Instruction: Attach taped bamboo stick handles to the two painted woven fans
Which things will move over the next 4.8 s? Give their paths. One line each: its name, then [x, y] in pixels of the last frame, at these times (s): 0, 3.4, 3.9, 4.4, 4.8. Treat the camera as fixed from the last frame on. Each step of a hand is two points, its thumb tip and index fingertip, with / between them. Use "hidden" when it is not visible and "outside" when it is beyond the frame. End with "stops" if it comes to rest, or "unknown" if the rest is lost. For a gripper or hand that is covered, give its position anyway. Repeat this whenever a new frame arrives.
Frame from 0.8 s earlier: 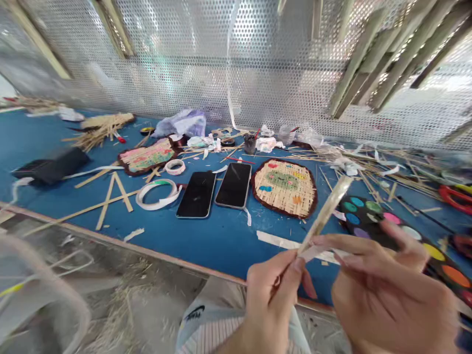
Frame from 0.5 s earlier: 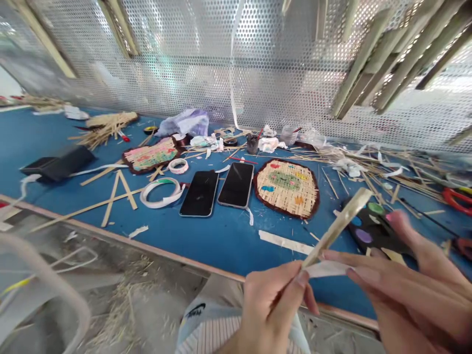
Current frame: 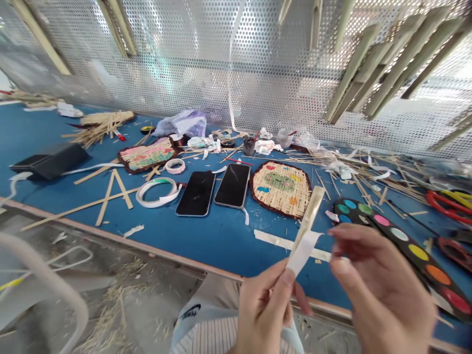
taped bamboo stick handle: [297, 249] hidden hidden [305, 267] [307, 256]
white tape backing strip: [303, 252] [296, 233] [294, 234] [295, 220] [295, 217]
left hand: [297, 267]/[311, 304] [295, 250]/[306, 264] [284, 254]/[298, 274] [291, 249]/[302, 259] [300, 244]/[307, 271]

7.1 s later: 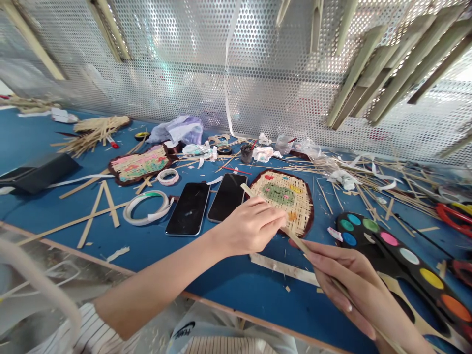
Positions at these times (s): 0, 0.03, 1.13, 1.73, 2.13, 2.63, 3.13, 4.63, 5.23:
taped bamboo stick handle: [305, 249] [304, 249] [305, 246] [309, 234] [303, 238] stops
white tape backing strip: hidden hidden [268, 194] [209, 154] [199, 177] stops
left hand: [282, 224]/[288, 226] [281, 223]/[288, 226] [259, 186]/[264, 189] [237, 174]/[234, 175] [270, 191]/[260, 178] [270, 191]/[258, 173] [275, 207]/[281, 183] [265, 209]/[283, 204] [265, 208]/[280, 204]
right hand: [306, 249]/[288, 239] [306, 249]/[288, 240] [304, 248]/[290, 237] [307, 248]/[306, 226] [305, 255]/[300, 231] [311, 255]/[297, 237] [312, 250]/[297, 236] stops

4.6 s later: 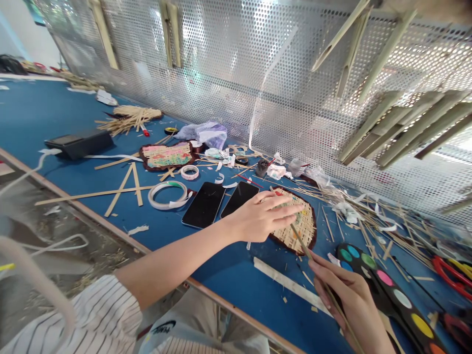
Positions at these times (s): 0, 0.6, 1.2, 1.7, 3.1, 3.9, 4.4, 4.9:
taped bamboo stick handle: [308, 255] [311, 254] [312, 254] [323, 249] [310, 252] [335, 251] [334, 253] [348, 252]
woven fan with painted green frog: [288, 220] [288, 220] [288, 220] [288, 220] [288, 220] [290, 218] [288, 217] [298, 216]
left hand: [278, 219]/[295, 219] [279, 218]/[293, 217] [280, 222]/[295, 218] [280, 224]/[305, 214] [287, 208]/[292, 201] [274, 199]/[270, 198] [271, 188]/[268, 188] [267, 200]/[268, 199]
right hand: [312, 261]/[299, 251] [314, 262]/[302, 248] [316, 259]/[301, 250] [332, 262]/[342, 277] [321, 266]/[313, 261] [330, 236]/[324, 236] [333, 237]/[325, 235] [349, 240]/[344, 239]

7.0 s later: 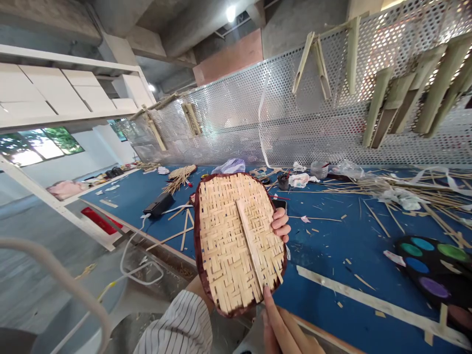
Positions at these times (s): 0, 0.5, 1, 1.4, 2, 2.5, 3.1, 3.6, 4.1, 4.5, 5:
taped bamboo stick handle: [263, 282] [261, 281] [289, 278] [324, 245] [323, 233] [324, 232] [359, 245] [338, 246] [349, 251] [345, 247] [348, 245]
woven fan with painted green frog: hidden hidden hidden [316, 189] [309, 176] [316, 174] [345, 163] [328, 163] [330, 171] [330, 167] [332, 161]
right hand: [269, 312]/[262, 284] [266, 317]/[267, 284] [278, 294]/[286, 260] [340, 268]/[328, 255] [331, 274]/[321, 262] [331, 276]/[323, 263] [357, 250]/[342, 241] [341, 267]/[325, 247] [353, 267]/[337, 242] [350, 261]/[337, 241] [352, 259]/[339, 240]

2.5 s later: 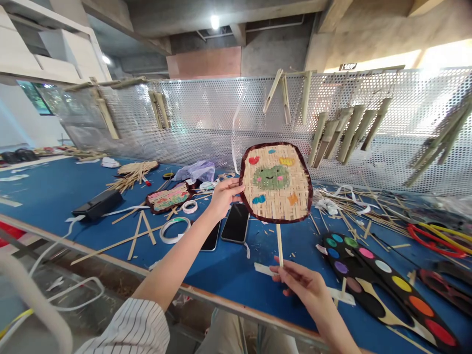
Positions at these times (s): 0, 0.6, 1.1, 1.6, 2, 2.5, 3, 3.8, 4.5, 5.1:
taped bamboo stick handle: [279, 232] [301, 239] [288, 241] [295, 245] [292, 242] [294, 240] [294, 241] [292, 248] [293, 253] [286, 263]
woven fan with painted green frog: [276, 183] [296, 176] [285, 175] [286, 182] [286, 178] [288, 173] [286, 176] [288, 182] [290, 186] [270, 196]
left hand: [247, 187]/[247, 182] [254, 189]/[254, 181] [248, 188]/[247, 182] [252, 188]/[251, 181] [251, 187]/[248, 180] [248, 183]/[245, 175] [250, 183]/[247, 176] [252, 187]/[250, 179] [253, 190]/[251, 183] [248, 178]/[264, 184]
right hand: [281, 268]/[276, 258] [300, 243]/[291, 238] [288, 258]/[278, 243] [296, 257]/[287, 239] [295, 252]/[287, 238] [296, 251]/[288, 237] [295, 250]/[287, 236] [289, 244]/[286, 231] [289, 232]/[289, 233] [282, 237]/[281, 244]

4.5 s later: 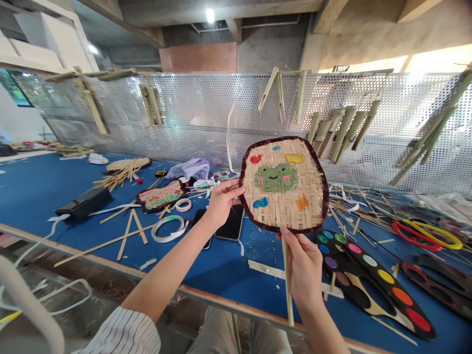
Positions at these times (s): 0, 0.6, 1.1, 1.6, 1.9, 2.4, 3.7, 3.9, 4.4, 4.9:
taped bamboo stick handle: [285, 250] [279, 260] [284, 266] [278, 275] [285, 272] [289, 260] [274, 247] [274, 247] [275, 243] [272, 249]
woven fan with painted green frog: [284, 185] [264, 194] [262, 206] [259, 211] [258, 210] [283, 192] [265, 196] [264, 195] [264, 201] [273, 200]
left hand: [247, 189]/[246, 181] [242, 176]/[258, 183] [227, 171]/[252, 180] [231, 183]/[243, 183] [229, 181]/[243, 182] [234, 190]/[249, 201] [266, 242]/[270, 241] [266, 243]/[270, 242] [271, 244]/[272, 246] [270, 247]/[268, 244]
right hand: [282, 229]/[282, 231] [275, 235]/[275, 242] [278, 241]/[276, 240] [271, 258]/[268, 254] [277, 252]/[272, 258] [282, 253]/[278, 247] [276, 271]/[291, 254] [274, 272]/[287, 255] [277, 274]/[288, 253] [302, 227]/[344, 198]

